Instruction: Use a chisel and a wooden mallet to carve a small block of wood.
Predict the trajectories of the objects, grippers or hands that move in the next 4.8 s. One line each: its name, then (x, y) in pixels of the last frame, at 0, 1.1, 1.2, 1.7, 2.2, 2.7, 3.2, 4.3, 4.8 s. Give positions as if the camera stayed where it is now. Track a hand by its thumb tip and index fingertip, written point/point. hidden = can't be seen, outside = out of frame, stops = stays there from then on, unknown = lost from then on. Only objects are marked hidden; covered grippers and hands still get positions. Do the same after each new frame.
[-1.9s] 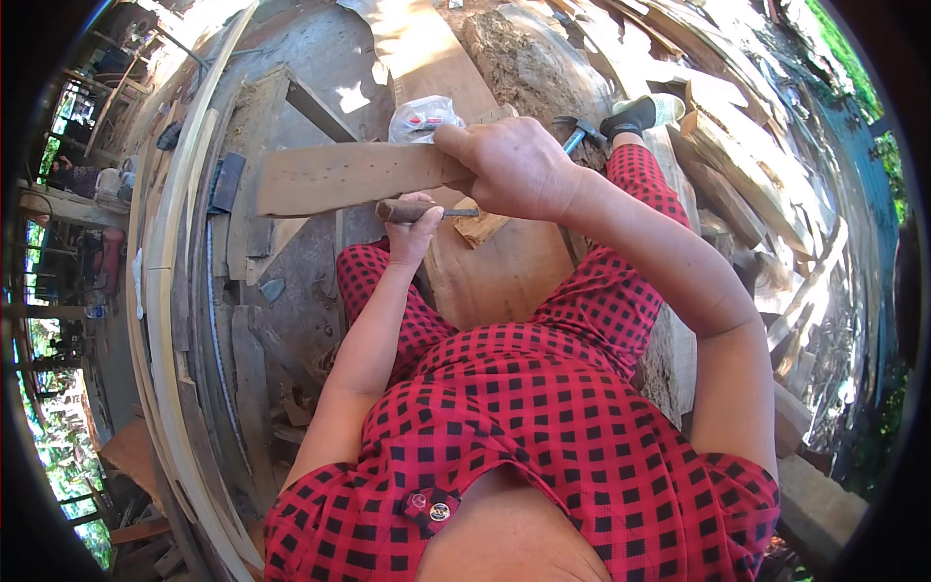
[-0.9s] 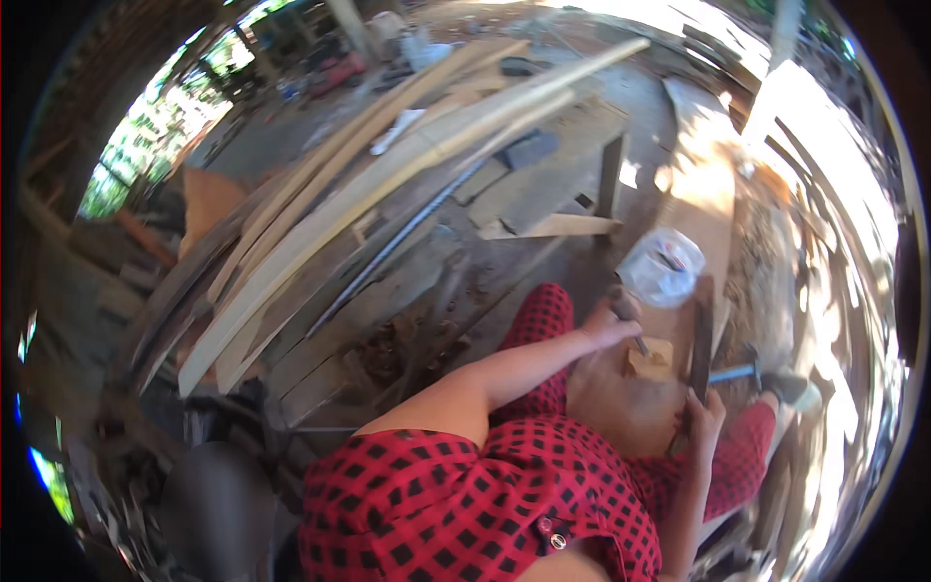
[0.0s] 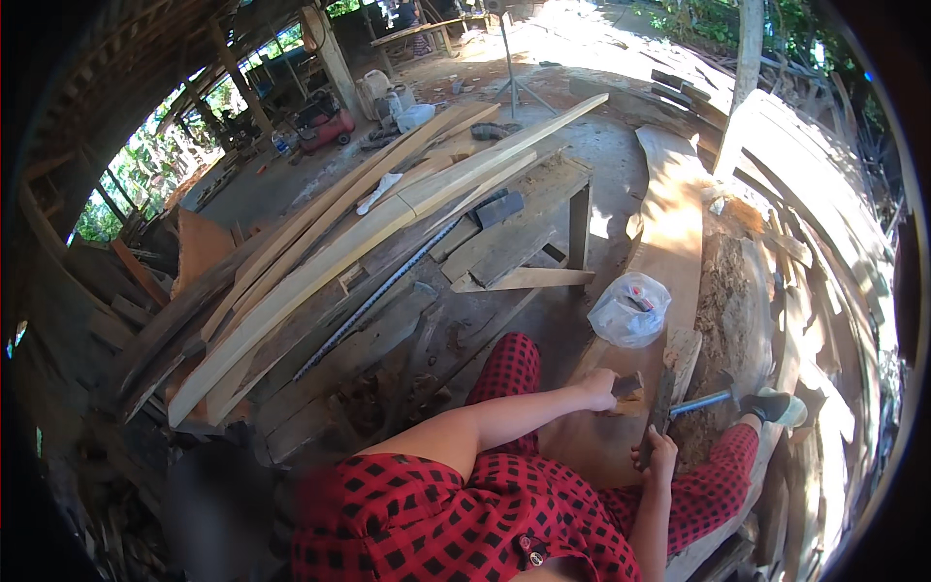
wooden-handled chisel: (626, 387) (596, 389) (604, 355) (639, 353) (649, 360) (658, 361) (655, 363) (617, 343) (628, 362)
flat wooden mallet: (659, 412) (677, 399) (679, 399) (680, 398) (681, 396) (738, 348) (746, 347) (701, 412) (693, 409)
left hand: (614, 402)/(613, 387) (584, 393)/(600, 386) (602, 372)/(608, 361) (663, 354)/(644, 354) (672, 374)/(650, 367) (673, 382)/(659, 368) (666, 385)/(655, 370) (634, 347)/(626, 346) (646, 372)/(631, 370)
right hand: (654, 425)/(650, 436) (662, 422)/(656, 432) (664, 420)/(658, 430) (669, 419)/(663, 431) (671, 418)/(665, 430) (705, 409)/(707, 409) (717, 429)/(735, 431) (681, 454)/(680, 461) (675, 454)/(673, 462)

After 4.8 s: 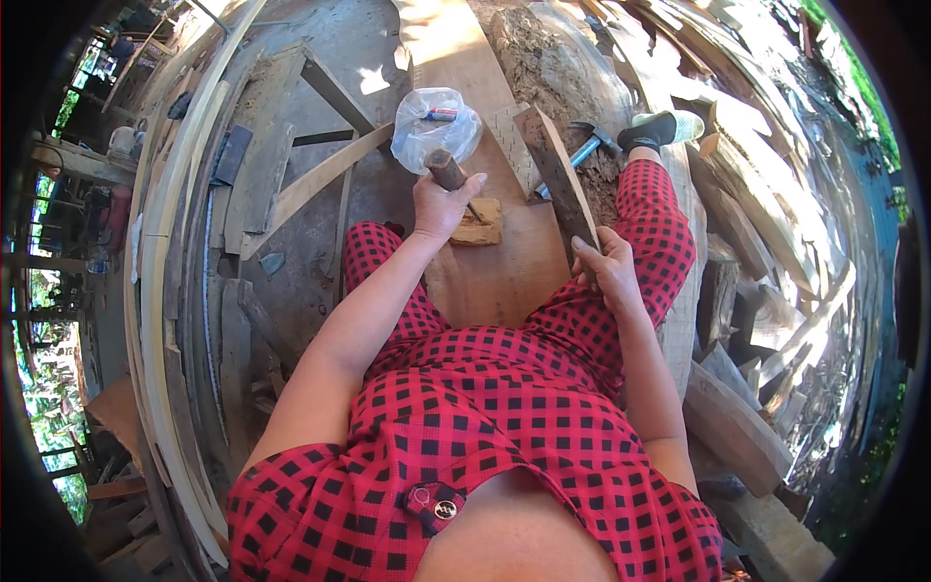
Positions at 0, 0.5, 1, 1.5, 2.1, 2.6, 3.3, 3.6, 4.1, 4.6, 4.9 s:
wooden-handled chisel: (454, 182) (456, 178) (473, 168) (469, 169) (477, 172) (474, 168) (470, 167) (475, 166) (471, 170) (467, 160) (463, 179)
flat wooden mallet: (560, 180) (555, 171) (505, 141) (515, 86) (503, 151) (511, 138) (511, 155) (526, 102) (513, 160) (511, 119) (509, 164)
left hand: (480, 178)/(464, 187) (483, 179)/(466, 184) (500, 178)/(481, 176) (497, 179)/(478, 179) (502, 181)/(484, 177) (499, 178)/(481, 174) (496, 180)/(477, 178) (498, 183)/(479, 178) (497, 180)/(478, 174) (491, 176)/(474, 174) (488, 189)/(471, 185)
right hand: (575, 237)/(581, 246) (575, 232)/(580, 237) (563, 205)/(589, 190) (572, 183)/(595, 165) (574, 199)/(594, 182) (575, 206)/(597, 188) (577, 206)/(600, 198) (576, 202)/(596, 194) (575, 215)/(599, 208) (567, 203)/(591, 189) (552, 231)/(571, 222)

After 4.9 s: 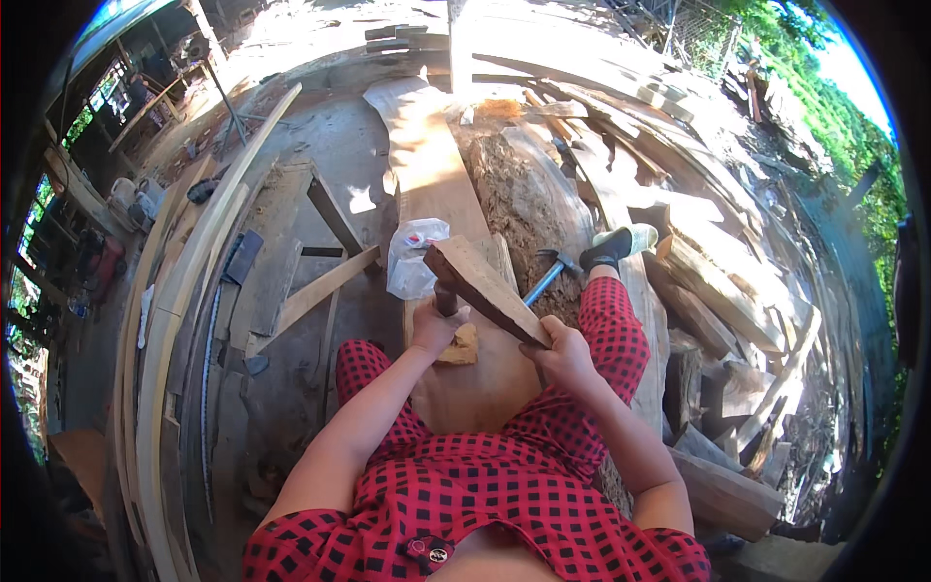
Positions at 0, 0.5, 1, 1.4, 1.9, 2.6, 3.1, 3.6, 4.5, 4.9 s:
wooden-handled chisel: (447, 303) (391, 327) (397, 301) (433, 296) (441, 297) (452, 297) (455, 291) (458, 290) (468, 290) (474, 289)
flat wooden mallet: (487, 291) (491, 338) (515, 303) (551, 297) (534, 306) (482, 287) (488, 254) (498, 219) (503, 243) (507, 254)
left hand: (468, 311)/(453, 308) (399, 314)/(392, 315) (410, 289)/(406, 294) (454, 295)/(442, 306) (465, 299)/(447, 307) (477, 301)/(460, 298) (475, 300)/(461, 297) (478, 302)/(462, 300) (483, 301)/(468, 297) (486, 302)/(472, 296)
right hand: (524, 346)/(540, 338) (494, 367)/(501, 373) (515, 344)/(518, 357) (524, 342)/(530, 333) (520, 343)/(521, 338) (527, 336)/(537, 304) (532, 317)/(546, 295) (526, 313)/(540, 282) (535, 322)/(548, 290) (535, 323)/(551, 296)

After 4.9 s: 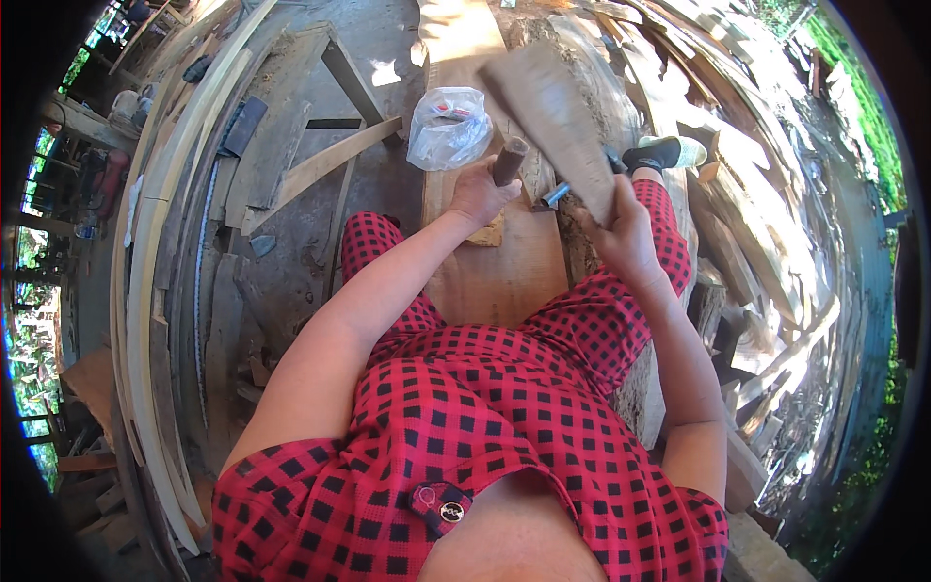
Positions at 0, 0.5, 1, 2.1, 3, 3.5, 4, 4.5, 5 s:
wooden-handled chisel: (506, 167) (537, 194) (400, 207) (490, 167) (493, 167) (488, 168) (488, 169) (494, 168) (493, 175)
flat wooden mallet: (554, 128) (579, 163) (635, 191) (650, 112) (545, 126) (537, 152) (552, 123) (573, 93) (536, 160)
left hand: (519, 183)/(504, 175) (535, 206)/(526, 195) (403, 186)/(402, 196) (505, 188)/(490, 183) stops
right hand: (579, 212)/(600, 185) (598, 236)/(617, 223) (616, 236)/(621, 234) (606, 204)/(626, 185) (583, 212)/(601, 185) (581, 225)/(592, 203) (582, 213)/(600, 189) (573, 206)/(590, 179) (587, 228)/(605, 202)

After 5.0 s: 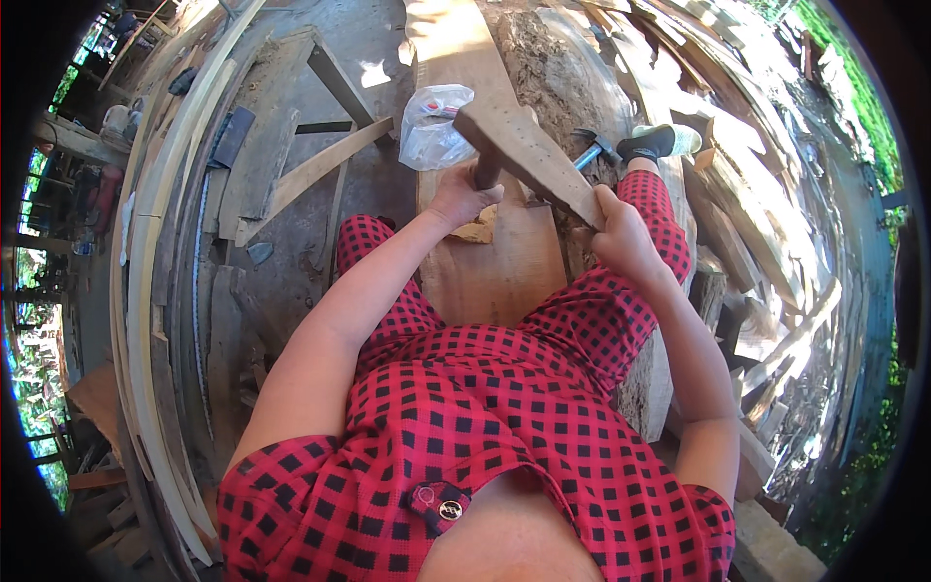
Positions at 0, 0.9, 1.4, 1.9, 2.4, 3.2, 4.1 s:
wooden-handled chisel: (486, 173) (490, 173) (494, 177) stops
flat wooden mallet: (528, 157) (547, 146) (600, 133) (542, 176) (547, 177) (557, 182) (565, 168)
right hand: (583, 223)/(600, 196) (581, 233)/(601, 210) (586, 231)/(602, 218) (582, 245)/(601, 233) (581, 253)/(596, 241) (578, 260)/(598, 248) (582, 252)/(605, 239)

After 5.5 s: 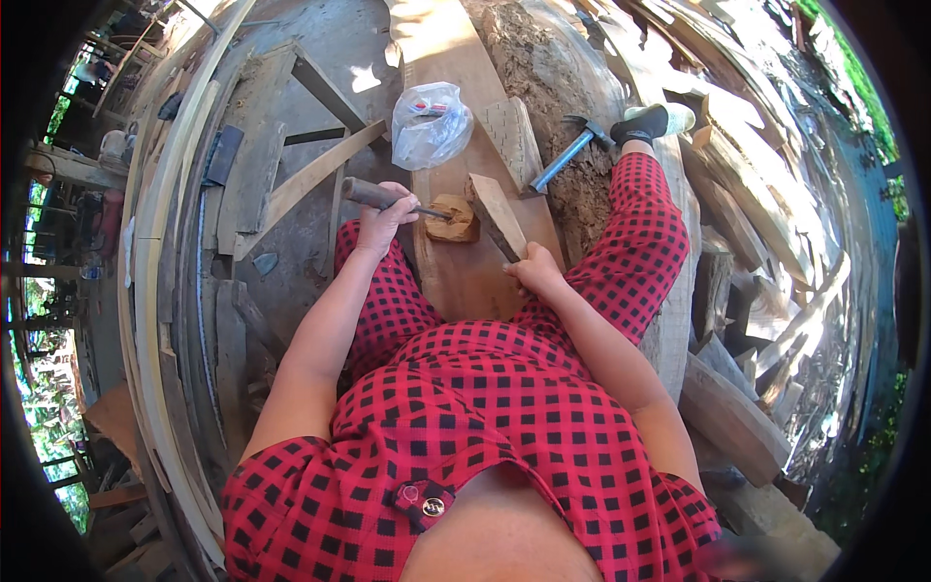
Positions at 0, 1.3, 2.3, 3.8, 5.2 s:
wooden-handled chisel: (393, 201) (401, 195) (401, 211) (403, 236) (404, 206)
flat wooden mallet: (499, 220) (497, 217) (494, 213) (409, 200) (496, 216)
left hand: (409, 197)/(405, 195) (427, 189)/(421, 195) (426, 210)/(418, 208) (430, 237)/(424, 223) (436, 202)/(422, 212)
right hand: (506, 267)/(520, 262) (504, 263)/(519, 259) (507, 258)/(524, 255) (511, 221)/(505, 198) (501, 256)/(514, 258)

